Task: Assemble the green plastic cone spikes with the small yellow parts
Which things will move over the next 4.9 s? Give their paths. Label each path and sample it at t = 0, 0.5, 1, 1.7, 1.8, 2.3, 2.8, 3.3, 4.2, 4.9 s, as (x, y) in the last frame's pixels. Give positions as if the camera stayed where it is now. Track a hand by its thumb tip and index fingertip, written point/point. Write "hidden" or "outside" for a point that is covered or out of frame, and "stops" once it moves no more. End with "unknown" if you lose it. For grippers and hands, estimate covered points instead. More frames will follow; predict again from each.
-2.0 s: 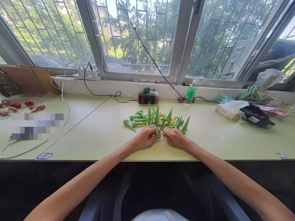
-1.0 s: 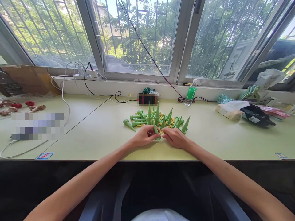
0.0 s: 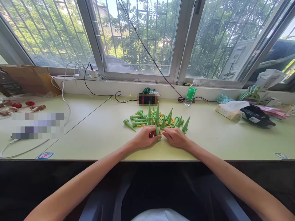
right hand: (163, 132)/(167, 137) (163, 133)/(167, 139) (163, 133)/(161, 131) (163, 135)/(159, 133) (163, 134)/(159, 134) (163, 133)/(164, 137) (162, 135)/(160, 131) (162, 135)/(162, 135) (163, 132)/(166, 137) (163, 132)/(168, 140)

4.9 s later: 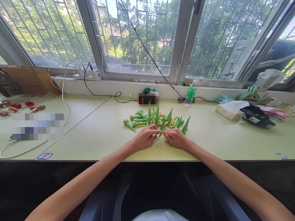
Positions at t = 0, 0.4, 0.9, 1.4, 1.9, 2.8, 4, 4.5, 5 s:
green plastic cone spike: (159, 134) (158, 131) (159, 129) (158, 128) (158, 128) (156, 134) stops
small yellow plastic part: (163, 132) (162, 132) (162, 133) (162, 133) (161, 133) (159, 136) (159, 136) (158, 136) hidden
left hand: (157, 135)/(164, 134) (159, 133)/(162, 131) (160, 131)/(156, 130) (162, 135)/(157, 130) (161, 135)/(156, 131) (163, 139)/(160, 128) (162, 139)/(161, 135) stops
right hand: (163, 132)/(168, 140) (163, 133)/(167, 139) (163, 134)/(168, 139) (164, 135)/(168, 140) (162, 139)/(165, 142) (161, 138)/(159, 129) (160, 138)/(159, 132) (161, 138)/(158, 132) (163, 136)/(161, 135)

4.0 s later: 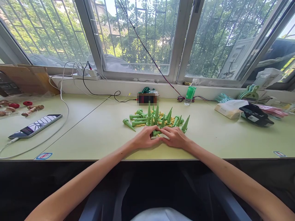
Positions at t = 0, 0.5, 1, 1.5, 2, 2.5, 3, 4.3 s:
right hand: (160, 137)/(158, 131) (160, 137)/(157, 131) (163, 135)/(160, 135) (164, 134)/(163, 137) (160, 135)/(159, 132) (163, 134)/(159, 132) (163, 134)/(160, 134) (162, 135)/(163, 137)

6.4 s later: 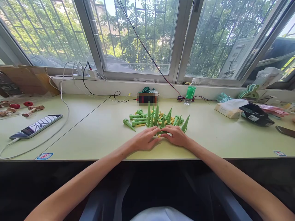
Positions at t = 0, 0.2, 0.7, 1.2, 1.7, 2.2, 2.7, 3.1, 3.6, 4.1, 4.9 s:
left hand: (160, 139)/(163, 133) (161, 138)/(162, 133) (160, 138)/(162, 134) (159, 129)/(160, 132) (159, 130)/(160, 134) (160, 133)/(162, 134) (159, 135)/(158, 137) (159, 135)/(156, 138) stops
right hand: (161, 135)/(161, 133) (161, 134)/(161, 133) (161, 134)/(161, 133) (162, 132)/(162, 132) (164, 130)/(164, 128) (167, 127)/(167, 124) (163, 131)/(164, 133) (163, 130)/(165, 134) (162, 129)/(166, 134) (161, 129)/(167, 134) (163, 134)/(158, 134)

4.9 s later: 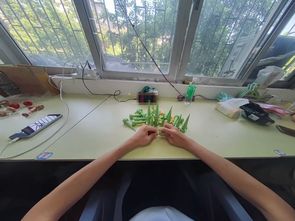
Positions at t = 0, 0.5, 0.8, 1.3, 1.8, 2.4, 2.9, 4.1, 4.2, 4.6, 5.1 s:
green plastic cone spike: (161, 131) (161, 131) (162, 131) (164, 127) (166, 131) (165, 131) (164, 131) (159, 129) (158, 129) (157, 126) (157, 126)
right hand: (163, 133)/(158, 134) (163, 133)/(159, 133) (162, 132)/(163, 134) (162, 131)/(163, 127) (161, 135)/(164, 133) (161, 135)/(164, 133) (160, 135)/(162, 133) (165, 130)/(162, 121) (166, 127)/(164, 119) (171, 124)/(167, 122) (171, 125)/(169, 127)

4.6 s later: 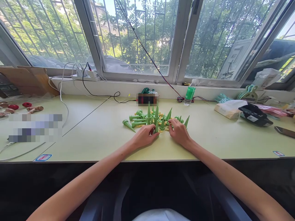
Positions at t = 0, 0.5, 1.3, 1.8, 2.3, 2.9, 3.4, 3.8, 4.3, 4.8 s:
small yellow plastic part: hidden hidden (170, 126) (170, 126) (170, 123) (164, 127) (163, 130) (160, 131) stops
right hand: (170, 125)/(167, 123) (171, 126)/(169, 128) (171, 126)/(169, 127) (170, 126)/(169, 127) (171, 122)/(170, 124) (166, 128)/(164, 129) (164, 131)/(163, 132) (162, 132)/(161, 132) stops

